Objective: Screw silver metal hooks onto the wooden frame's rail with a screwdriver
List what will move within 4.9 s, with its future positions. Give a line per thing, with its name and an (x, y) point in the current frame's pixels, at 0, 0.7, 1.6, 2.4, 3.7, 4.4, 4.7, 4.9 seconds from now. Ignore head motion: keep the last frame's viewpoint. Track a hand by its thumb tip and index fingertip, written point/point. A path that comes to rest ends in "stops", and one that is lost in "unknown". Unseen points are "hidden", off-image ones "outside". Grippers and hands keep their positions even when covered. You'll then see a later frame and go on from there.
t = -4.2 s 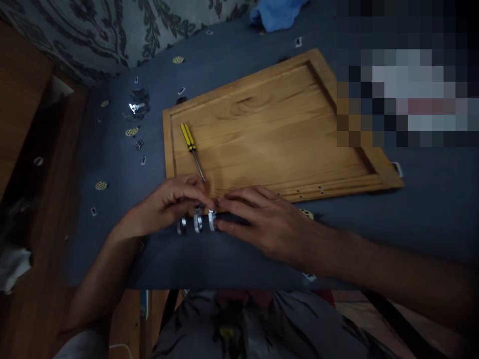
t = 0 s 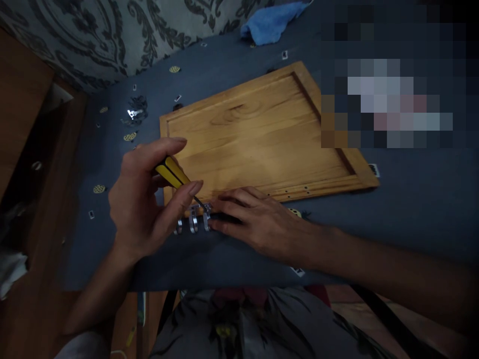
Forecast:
yellow and black screwdriver: (181, 181) (177, 187) (165, 186) (172, 186) (174, 194) (170, 195) (164, 197) (165, 197)
left hand: (195, 185)/(181, 139) (191, 196)/(172, 155) (184, 196)/(173, 153) (186, 199)/(174, 149) (182, 205)/(157, 162) (183, 201)/(162, 166) (171, 206)/(149, 167) unknown

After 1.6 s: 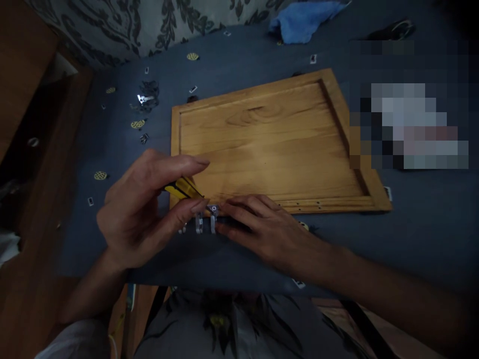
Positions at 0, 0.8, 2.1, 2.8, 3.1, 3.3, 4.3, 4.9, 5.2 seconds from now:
yellow and black screwdriver: (188, 190) (196, 191) (193, 198) (193, 202) (187, 204) (188, 204) (192, 204) (204, 209) (203, 206)
left hand: (205, 202)/(209, 161) (206, 205)/(211, 156) (198, 210)/(181, 164) (202, 207)/(196, 175) (190, 212)/(181, 173) unknown

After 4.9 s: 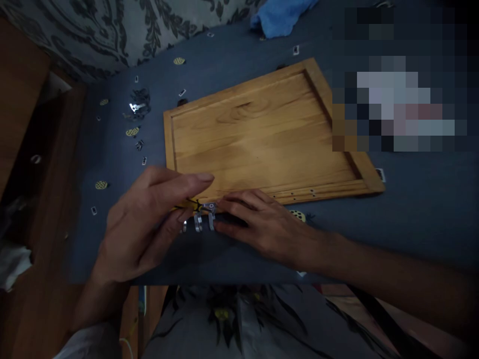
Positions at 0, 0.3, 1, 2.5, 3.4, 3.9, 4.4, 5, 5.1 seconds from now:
yellow and black screwdriver: (191, 205) (192, 203) (190, 196) (184, 197) (182, 201) stops
left hand: (189, 212)/(212, 175) (208, 208)/(215, 185) (200, 192)/(215, 185) (196, 205)/(191, 170) (191, 209)/(190, 191) (196, 207)/(194, 178) (188, 201)/(189, 166) (190, 206)/(185, 162) (188, 205)/(183, 158)

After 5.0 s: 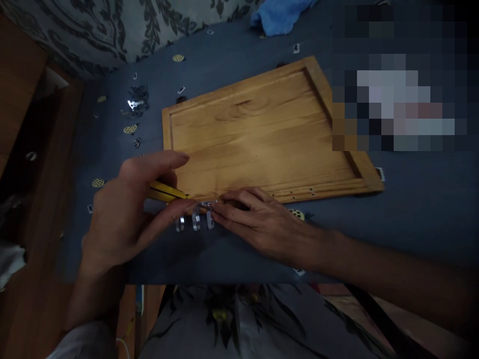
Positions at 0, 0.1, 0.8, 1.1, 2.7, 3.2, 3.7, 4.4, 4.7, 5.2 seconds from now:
yellow and black screwdriver: (178, 195) (176, 195) (173, 197) (163, 192) (185, 196) (184, 196) (186, 199) (194, 170) (198, 176) (198, 176)
left hand: (187, 204)/(183, 157) (185, 202)/(181, 153) (182, 206)/(179, 147) (173, 199)/(154, 128) (204, 193)/(223, 138) (191, 203)/(200, 164) (199, 214)/(204, 165) (202, 155)/(190, 150) (202, 192)/(201, 182) (218, 230)/(213, 196)

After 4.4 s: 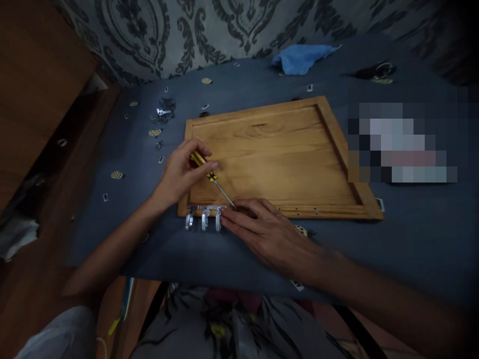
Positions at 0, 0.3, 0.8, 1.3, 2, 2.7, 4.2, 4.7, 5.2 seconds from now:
yellow and black screwdriver: (210, 175) (214, 180) (214, 180) (214, 180) (211, 173) (251, 182) (243, 217) (262, 247) (241, 215)
left hand: (221, 163)/(210, 156) (219, 193)/(218, 185) (225, 232)/(225, 200) (226, 234)/(224, 195) (228, 234)/(221, 204) (226, 235)/(219, 208) stops
right hand: (237, 228)/(218, 220) (237, 230)/(219, 219) (235, 231)/(216, 226) (244, 224)/(225, 217) (210, 175)/(201, 160) (253, 180)/(252, 173) (239, 228)/(227, 212) (251, 255)/(239, 243) (233, 225)/(228, 211)

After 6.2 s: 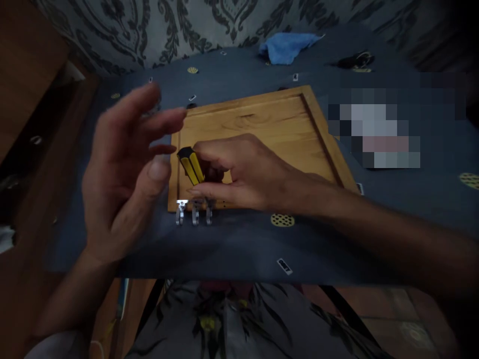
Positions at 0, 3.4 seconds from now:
right hand: (187, 191)/(207, 183) (232, 220)/(212, 211)

